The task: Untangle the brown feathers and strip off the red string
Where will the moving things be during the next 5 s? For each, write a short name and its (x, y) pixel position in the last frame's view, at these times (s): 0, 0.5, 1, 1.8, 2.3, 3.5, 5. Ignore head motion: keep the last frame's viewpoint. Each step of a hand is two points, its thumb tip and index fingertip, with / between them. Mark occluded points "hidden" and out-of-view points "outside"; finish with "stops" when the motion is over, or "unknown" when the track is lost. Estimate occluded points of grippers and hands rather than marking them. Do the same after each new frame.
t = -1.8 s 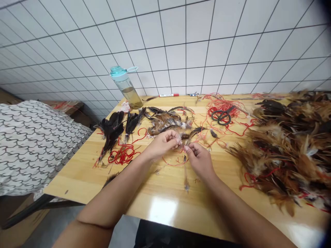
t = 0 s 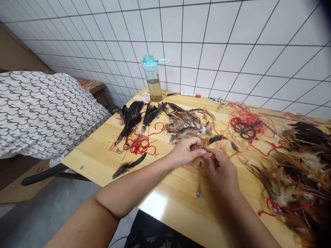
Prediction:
small bunch of brown feathers: (206, 147) (205, 149) (206, 148) (214, 145) hidden (207, 145) (202, 145)
left hand: (207, 152)/(201, 151) (207, 149)/(199, 149) (209, 153)/(201, 152) (188, 132)/(189, 132) (179, 141)/(185, 142) (203, 149)/(201, 149) (205, 156)/(201, 155)
right hand: (207, 156)/(204, 151) (205, 156)/(202, 157) (204, 156)/(202, 155) (211, 151)/(211, 156) unknown

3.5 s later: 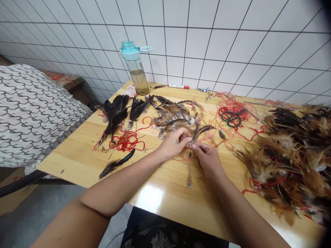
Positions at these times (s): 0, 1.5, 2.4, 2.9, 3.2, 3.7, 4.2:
small bunch of brown feathers: (195, 136) (191, 136) (193, 136) (201, 132) (206, 130) (202, 131) (202, 131)
left hand: (191, 139)/(190, 139) (193, 146)/(190, 146) (192, 142)/(192, 142) (181, 128)/(184, 126) (175, 120)/(176, 121) (165, 120)/(165, 121) (170, 123)/(170, 124)

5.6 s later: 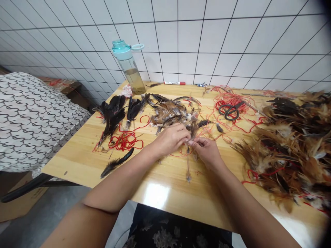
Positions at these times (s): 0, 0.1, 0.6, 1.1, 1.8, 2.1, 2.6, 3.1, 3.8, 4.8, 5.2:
small bunch of brown feathers: (193, 131) (193, 131) (204, 126) (195, 129) (202, 126) (203, 126) (197, 127) (194, 129) (199, 128) (192, 129) (193, 130)
left hand: (189, 138)/(189, 140) (188, 136)/(190, 136) (181, 145)/(184, 143) (183, 138)/(182, 138) (169, 116)/(172, 113) (162, 135)/(163, 134) (167, 131)/(168, 132) (191, 135)/(188, 133) (168, 126)/(166, 127) (190, 137)/(186, 138) (193, 137)/(187, 138)
right hand: (188, 141)/(190, 146) (189, 140)/(192, 147) (200, 134)/(201, 141) (192, 139)/(195, 146) (196, 135)/(199, 142) (198, 134)/(200, 141) (193, 137)/(195, 145) (190, 138)/(192, 144) (193, 136)/(195, 142) (189, 139)/(192, 146) (187, 140)/(190, 146)

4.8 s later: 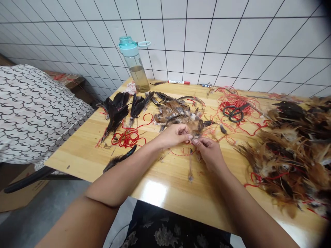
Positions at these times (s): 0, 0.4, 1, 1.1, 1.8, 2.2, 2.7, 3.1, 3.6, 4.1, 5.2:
small bunch of brown feathers: (197, 130) (198, 130) (204, 128) (206, 128) (196, 130) (199, 130) (199, 131) (198, 129) (197, 125) (209, 124) (207, 125)
left hand: (194, 137)/(189, 137) (197, 137)/(191, 138) (189, 132)/(189, 133) (186, 131)/(187, 131) (187, 135)/(191, 138) (185, 126)/(190, 121) (194, 138)/(192, 143) (197, 139)/(188, 141) (193, 132)/(189, 134) (171, 131)/(172, 131) (175, 137)/(172, 136)
right hand: (192, 139)/(195, 147) (191, 140)/(194, 146) (196, 137)/(199, 142) (199, 136)/(201, 141) (192, 142)/(196, 148) (193, 140)/(197, 147) (195, 142)/(198, 149) (194, 143)/(194, 147) (194, 140)/(196, 147) (203, 135)/(201, 139) (202, 136)/(203, 143)

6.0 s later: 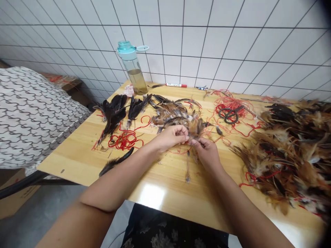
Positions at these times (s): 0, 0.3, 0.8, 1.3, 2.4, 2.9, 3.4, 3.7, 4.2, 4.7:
small bunch of brown feathers: (195, 129) (196, 129) (199, 131) (199, 131) (194, 123) (188, 118) (182, 119) (178, 122) (178, 122) (191, 114)
left hand: (191, 138)/(186, 137) (193, 140)/(187, 139) (194, 139)/(190, 137) (177, 124)/(178, 123) (159, 119)/(159, 120) (159, 117)/(158, 123) (169, 122)/(167, 126) (171, 127)/(170, 130) (171, 128)/(171, 131) (154, 120)/(153, 122)
right hand: (193, 140)/(196, 148) (193, 141)/(196, 149) (192, 141)/(192, 146) (194, 140)/(198, 148) (190, 133)/(191, 140) (182, 128)/(183, 135) (178, 130)/(182, 138) (177, 131)/(181, 139) (176, 132)/(180, 139) (186, 124)/(185, 128)

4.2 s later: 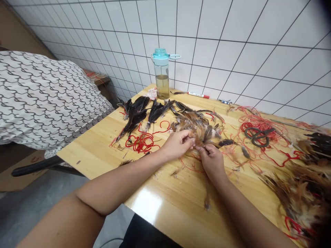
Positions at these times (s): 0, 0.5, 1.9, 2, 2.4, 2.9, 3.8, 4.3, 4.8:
small bunch of brown feathers: (203, 135) (218, 129) (206, 135) (208, 133) (213, 131) (213, 132) (204, 137) (206, 135) (203, 136)
left hand: (194, 140)/(193, 144) (174, 127)/(173, 130) (189, 135)/(189, 133) (178, 124)/(179, 123) (169, 125)/(175, 123) (186, 128)/(182, 129) (194, 139)/(193, 138) (197, 140)/(195, 138) (197, 146)/(195, 145)
right hand: (198, 145)/(201, 155) (211, 139)/(207, 143) (197, 145)/(198, 152) (200, 143)/(199, 149) (205, 141)/(202, 145) (204, 141)/(201, 145) (192, 147)/(193, 153) (197, 145)/(195, 148) (195, 147)/(199, 157)

